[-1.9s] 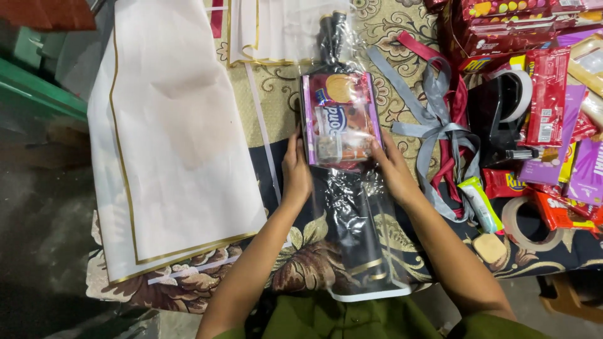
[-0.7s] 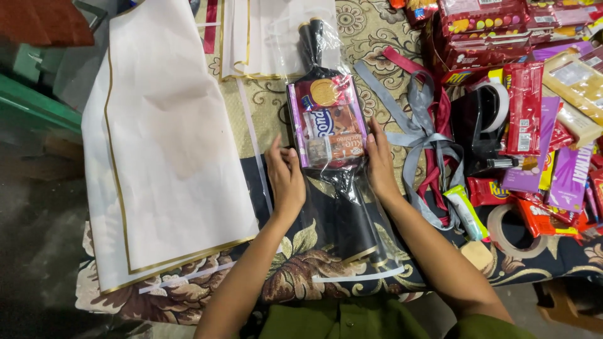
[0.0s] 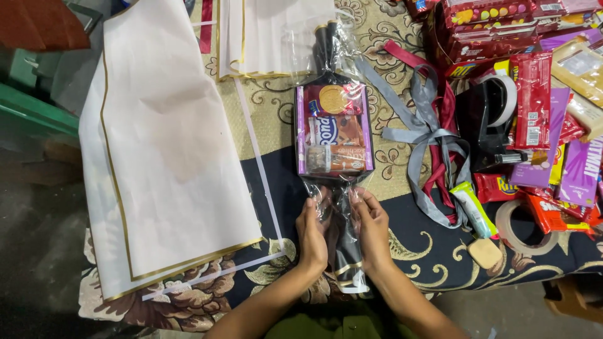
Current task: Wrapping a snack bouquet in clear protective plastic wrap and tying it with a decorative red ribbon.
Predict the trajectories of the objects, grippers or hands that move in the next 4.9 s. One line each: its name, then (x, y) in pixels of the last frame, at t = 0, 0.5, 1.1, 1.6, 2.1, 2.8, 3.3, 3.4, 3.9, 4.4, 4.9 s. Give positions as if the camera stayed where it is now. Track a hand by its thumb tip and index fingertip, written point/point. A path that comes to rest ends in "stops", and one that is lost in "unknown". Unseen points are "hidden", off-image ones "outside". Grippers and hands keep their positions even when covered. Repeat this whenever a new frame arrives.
snack bouquet in black paper and clear plastic wrap: (335, 153) (339, 150) (340, 150) (340, 150) (340, 150) (340, 150) (340, 150) (340, 150) (340, 150) (339, 151) (343, 142)
red satin ribbon: (438, 176) (438, 176) (436, 171) (501, 133) (359, 207) (319, 168) (337, 176) (350, 190) (353, 224) (358, 238) (354, 248)
left hand: (319, 200)/(330, 189) (323, 202)/(324, 186) (311, 200)/(309, 191) (309, 201)/(312, 198) (379, 226)/(346, 160) (194, 176)/(211, 174) (324, 198)/(316, 161) (344, 216)/(344, 177) (319, 226)/(323, 231) (335, 232)/(336, 239) (318, 237)/(315, 249)
right hand: (351, 199)/(351, 191) (409, 186)/(406, 193) (421, 179)/(431, 185) (539, 125)/(536, 121) (382, 214)/(376, 211) (422, 171)/(420, 172) (396, 190)/(393, 187) (390, 199)/(388, 196) (401, 188)/(402, 208) (354, 198)/(360, 191) (359, 189)/(372, 173)

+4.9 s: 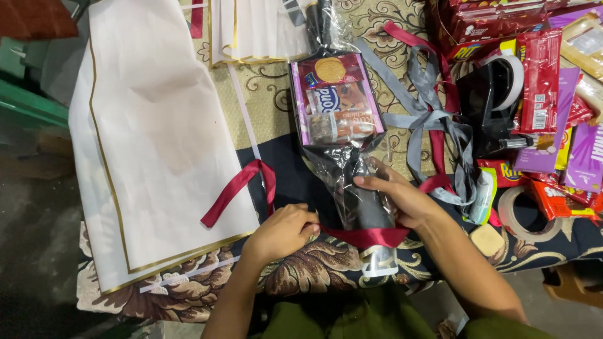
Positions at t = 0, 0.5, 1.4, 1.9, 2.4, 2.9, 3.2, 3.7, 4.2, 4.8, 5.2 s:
snack bouquet in black paper and clear plastic wrap: (341, 128) (341, 121) (346, 112) (338, 112) (332, 121) (334, 121) (341, 126) stops
red satin ribbon: (353, 236) (354, 214) (212, 266) (308, 232) (310, 232) (305, 219) (312, 186) (315, 168) (322, 170) (326, 175) (363, 125)
left hand: (316, 226)/(313, 239) (331, 184)/(328, 188) (166, 233)/(179, 250) (344, 164)/(345, 177) (331, 170)/(340, 179) (332, 171)/(331, 175) (321, 181)/(312, 194) (234, 156)/(233, 162) (271, 126)/(266, 146) (284, 128)/(278, 137) (369, 133)/(362, 89)
right hand: (357, 177)/(371, 160) (362, 167)/(361, 181) (376, 161)/(371, 166) (371, 159)/(351, 181) (353, 179)/(356, 165) (354, 174)/(351, 175) (382, 163)/(376, 164) (419, 132)/(421, 128) (404, 97)/(394, 110) (399, 112)/(388, 112) (366, 118)/(364, 74)

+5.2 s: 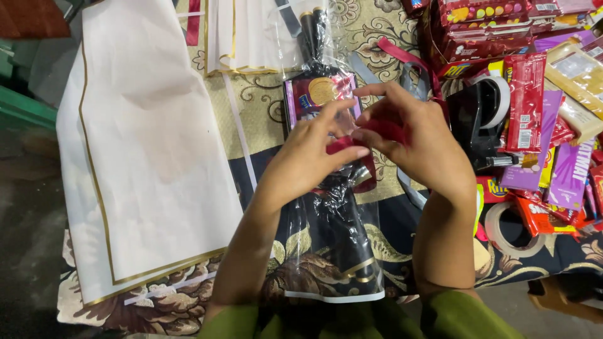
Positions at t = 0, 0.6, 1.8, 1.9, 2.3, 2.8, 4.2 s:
red satin ribbon: (354, 143) (335, 126) (384, 166) (383, 168) (366, 141) (331, 122) (341, 134)
left hand: (361, 151)/(354, 107) (338, 117)/(338, 117) (320, 104)/(333, 87) (319, 103)/(336, 94) (338, 111)/(345, 97) (349, 121)/(343, 117) (343, 123)/(348, 108)
right hand: (357, 136)/(356, 95) (383, 288)/(364, 288) (420, 113)/(423, 119) (428, 111)/(429, 119) (371, 113)/(375, 101) (340, 105)/(335, 98) (354, 138)/(345, 136)

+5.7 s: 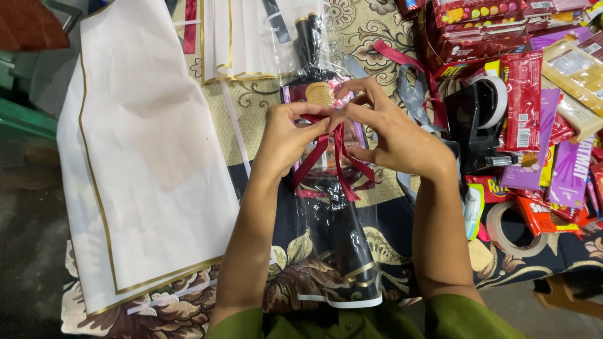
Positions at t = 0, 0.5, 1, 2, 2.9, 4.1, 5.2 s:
red satin ribbon: (334, 137) (335, 137) (332, 182) (322, 189) (315, 181) (332, 185) (330, 172)
left hand: (332, 121)/(335, 111) (318, 124)/(318, 121) (261, 181)/(252, 160) (342, 210)/(325, 197) (321, 201)/(298, 194) (306, 195)/(317, 172) (296, 172)/(298, 174)
right hand: (348, 145)/(334, 127) (380, 137)/(376, 139) (434, 165)/(422, 157) (360, 203)/(352, 199) (374, 171)/(375, 167) (367, 193)/(362, 174) (373, 170)/(364, 173)

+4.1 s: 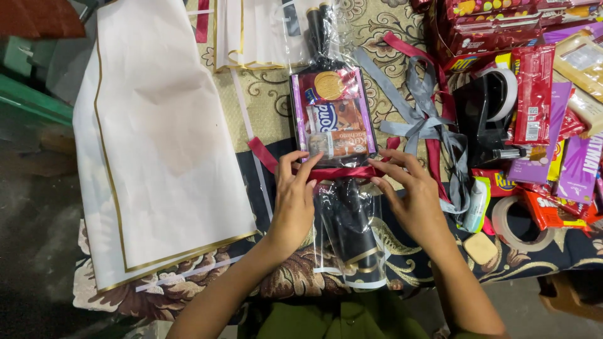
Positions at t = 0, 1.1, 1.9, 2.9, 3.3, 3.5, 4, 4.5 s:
red satin ribbon: (339, 172) (337, 160) (335, 171) (340, 173) (332, 169) stops
left hand: (313, 181)/(324, 158) (303, 159)/(306, 161) (237, 176)/(240, 182) (316, 173)/(317, 177) (288, 168)/(288, 178) (288, 171)/(289, 177) (304, 180)/(307, 187) (320, 172)/(315, 196)
right hand: (374, 180)/(369, 161) (380, 159)/(370, 162) (433, 178)/(424, 175) (361, 176)/(361, 176) (370, 166)/(368, 172) (371, 170)/(371, 175) (363, 182)/(355, 183) (357, 183)/(351, 195)

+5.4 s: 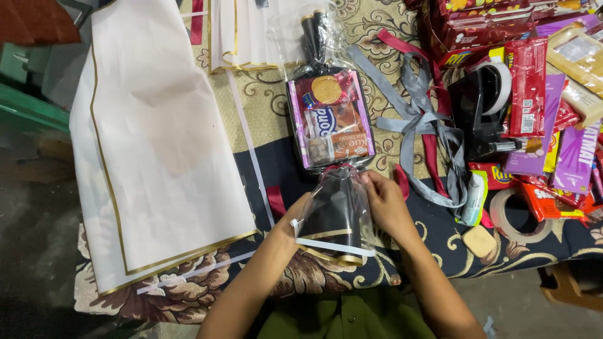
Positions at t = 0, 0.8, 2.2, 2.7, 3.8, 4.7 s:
left hand: (332, 196)/(329, 201) (332, 201)/(330, 191) (293, 168)/(283, 184) (289, 167)/(281, 186) (333, 156)/(332, 157) (337, 164)/(328, 163)
right hand: (360, 178)/(354, 189) (344, 194)/(347, 197) (380, 165)/(377, 174) (384, 163)/(386, 183) (336, 154)/(336, 148) (340, 146)/(345, 147)

